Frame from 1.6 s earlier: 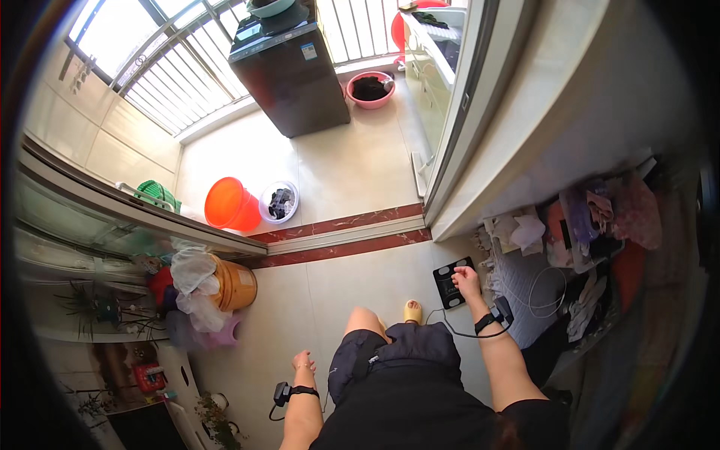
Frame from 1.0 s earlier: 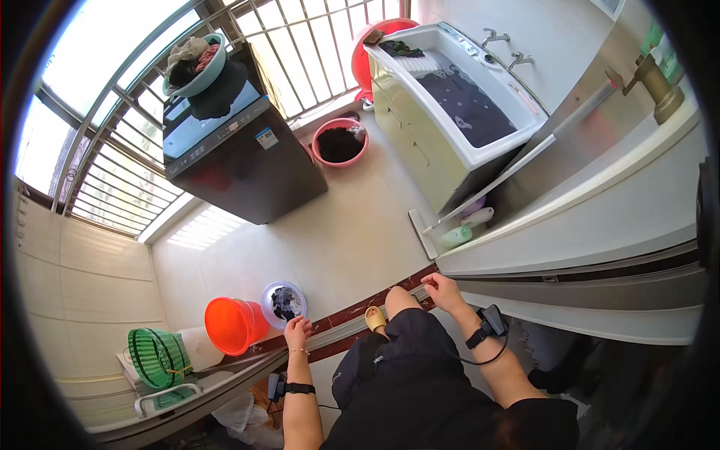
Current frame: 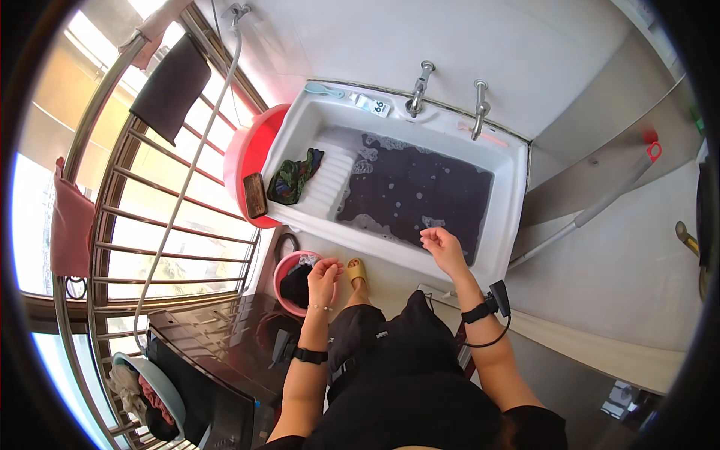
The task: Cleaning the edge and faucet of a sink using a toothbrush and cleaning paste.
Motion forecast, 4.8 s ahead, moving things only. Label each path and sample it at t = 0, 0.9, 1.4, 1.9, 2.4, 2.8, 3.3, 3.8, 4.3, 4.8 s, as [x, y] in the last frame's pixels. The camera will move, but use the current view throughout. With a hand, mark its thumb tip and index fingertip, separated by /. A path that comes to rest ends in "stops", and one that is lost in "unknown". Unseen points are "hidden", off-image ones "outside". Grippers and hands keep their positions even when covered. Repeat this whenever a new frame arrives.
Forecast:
pink toothbrush: [486, 136] [472, 130] [428, 158] [413, 153] [396, 135] [397, 135] [404, 138] [427, 159] [450, 112] [470, 114]
cut-open toothpaste tube: [372, 105] [372, 105] [367, 105] [375, 123] [376, 128] [378, 127] [374, 124] [353, 132] [366, 191] [383, 194]
left hand: [334, 265]/[336, 260] [357, 174]/[354, 171] [372, 105]/[355, 122] [373, 132]/[373, 136] [376, 145]/[376, 142] [377, 144]/[375, 138] [368, 142]/[369, 133] [343, 143]/[351, 142] [351, 203]/[360, 206] [370, 213]/[373, 210]
right hand: [425, 240]/[423, 235] [491, 147]/[493, 144] [442, 188]/[445, 183] [423, 191]/[424, 184] [415, 175]/[411, 158] [416, 177]/[409, 158] [426, 179]/[418, 163] [444, 189]/[432, 189] [456, 139]/[458, 132] [484, 140]/[483, 136]

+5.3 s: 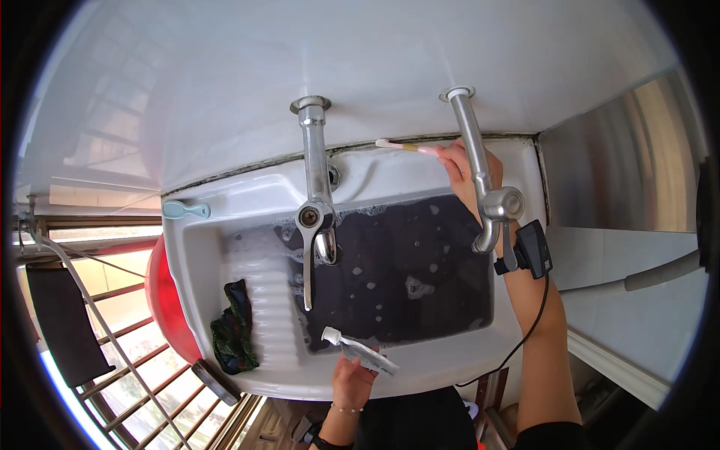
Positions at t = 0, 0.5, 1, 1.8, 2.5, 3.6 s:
pink toothbrush: [416, 148] [431, 146] [424, 146] [529, 168] [498, 170] [545, 170]
right hand: [447, 157]/[447, 152] [457, 154]/[459, 151] [453, 155]/[453, 151] [522, 189]/[526, 182] [492, 194]/[495, 185] [543, 203]/[548, 185]

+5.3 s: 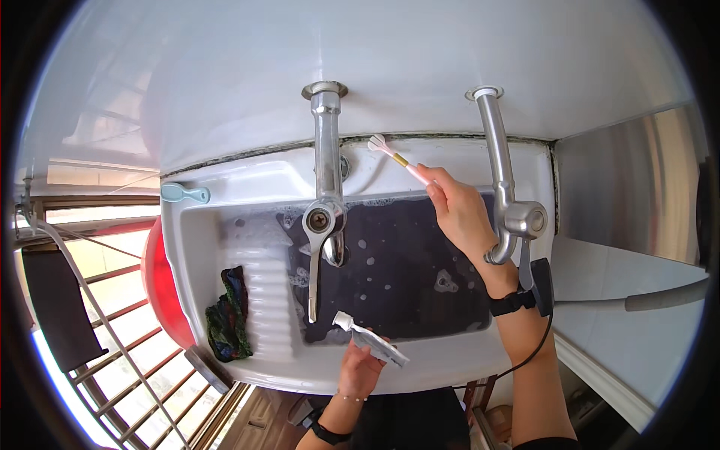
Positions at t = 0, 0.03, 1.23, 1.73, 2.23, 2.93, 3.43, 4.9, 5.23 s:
pink toothbrush: [406, 165] [400, 162] [424, 146] [409, 143] [449, 177] [391, 293] [400, 288] [354, 322] [359, 320]
cut-open toothpaste tube: [372, 340] [373, 340] [372, 345] [365, 337] [343, 306] [319, 312] stops
left hand: [368, 348]/[371, 331] [367, 349]/[370, 331] [364, 353]/[369, 334] [358, 347]/[362, 328] [335, 311]/[336, 297] [305, 317]/[321, 306] [310, 319]/[312, 308] [319, 320]/[312, 298] [308, 316]/[308, 301]
right hand: [427, 184]/[420, 168] [427, 181]/[419, 167] [447, 159]/[444, 150] [432, 155]/[430, 146] [463, 197]/[459, 188] [410, 300]/[398, 289] [412, 294]/[399, 286] [386, 331]/[364, 319] [387, 329]/[369, 316]

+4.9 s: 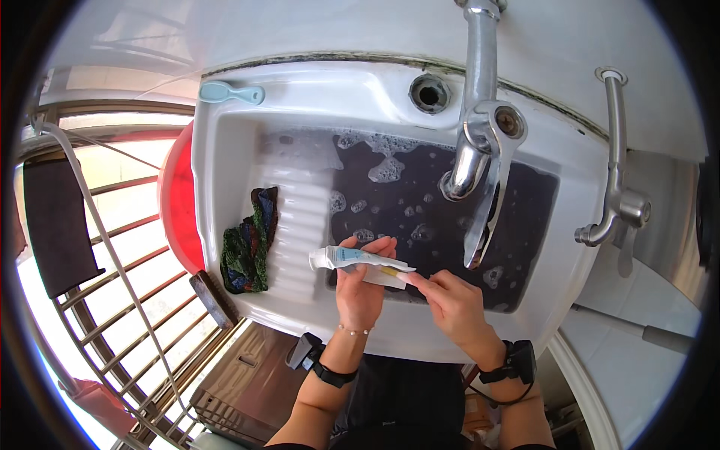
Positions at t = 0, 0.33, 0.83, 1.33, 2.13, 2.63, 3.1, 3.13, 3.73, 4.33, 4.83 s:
pink toothbrush: [401, 273] [406, 272] [419, 276] [443, 252] [468, 80] [499, 98] [509, 106] [509, 107] [454, 84] [474, 90] [505, 105]
cut-open toothpaste tube: [360, 263] [362, 261] [354, 258] [328, 266] [325, 290] [330, 290] [328, 288] [327, 288] [317, 287] [328, 290] [341, 290]
left hand: [364, 265]/[359, 237] [348, 257]/[351, 240] [336, 252]/[338, 238] [311, 263]/[317, 254] [317, 286]/[320, 276] [323, 286]/[326, 276] [322, 285]/[326, 277] [321, 284]/[325, 277] [309, 282]/[315, 275] [320, 285]/[325, 278] [335, 286]/[338, 277]
right hand: [431, 291]/[415, 272] [432, 289]/[420, 271] [447, 288]/[436, 271] [462, 261]/[448, 262] [506, 108]/[499, 88] [526, 133]/[520, 112] [515, 125]/[516, 115] [517, 126]/[519, 117] [475, 106]/[475, 91] [497, 118]/[501, 105] [521, 125]/[526, 116]

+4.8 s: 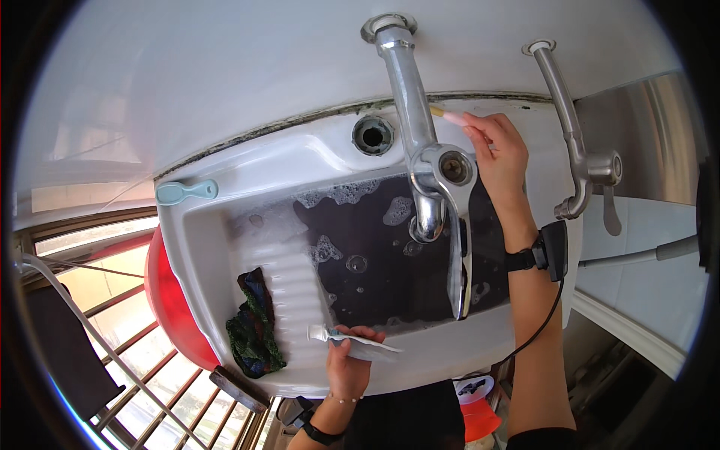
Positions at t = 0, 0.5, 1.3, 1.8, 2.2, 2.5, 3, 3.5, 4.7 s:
pink toothbrush: [448, 116] [445, 113] [363, 120] [246, 146] [236, 148] [310, 136] [249, 142] [253, 177] [203, 165]
cut-open toothpaste tube: [356, 343] [379, 339] [348, 352] [314, 353] [308, 354] [304, 355] [305, 355] [304, 358] [290, 357]
light blue scrub brush: [186, 191] [186, 191] [186, 191] [186, 191] [186, 191] [186, 191] [186, 191] [219, 207] [266, 215]
left hand: [349, 342]/[349, 332] [372, 338]/[370, 327] [342, 351]/[340, 341] [308, 354]/[310, 342] unknown
right hand: [469, 128]/[471, 118] [478, 124]/[478, 113] [399, 130]/[394, 119] [276, 147]/[279, 145] [268, 150]/[265, 143] [337, 145]/[334, 137] [260, 166]/[262, 153] [247, 213]/[249, 199] [222, 168]/[229, 164]

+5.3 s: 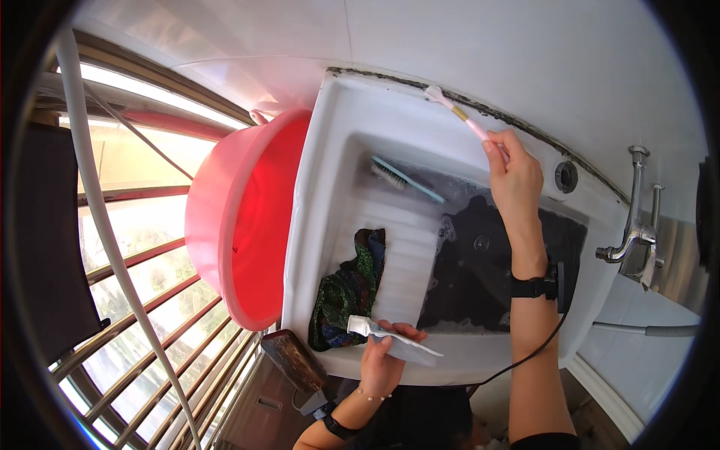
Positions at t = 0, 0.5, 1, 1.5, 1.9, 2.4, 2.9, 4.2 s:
pink toothbrush: [468, 121] [491, 137] [546, 178] [543, 177] [533, 176] [475, 151] [458, 115] [457, 110]
cut-open toothpaste tube: [395, 340] [410, 341] [411, 339] [413, 338] [405, 339] [401, 338] stops
left hand: [388, 338]/[391, 326] [404, 339]/[406, 327] [403, 337]/[406, 325] [404, 337]/[408, 324] [398, 338]/[401, 326] [393, 336]/[396, 324] stops
right hand: [490, 142]/[495, 142] [508, 162]/[512, 161] [537, 198]/[529, 182] [529, 193]/[522, 176] [522, 195]/[514, 179] [474, 179]/[460, 165] [481, 144]/[486, 137] [479, 129]/[484, 124]

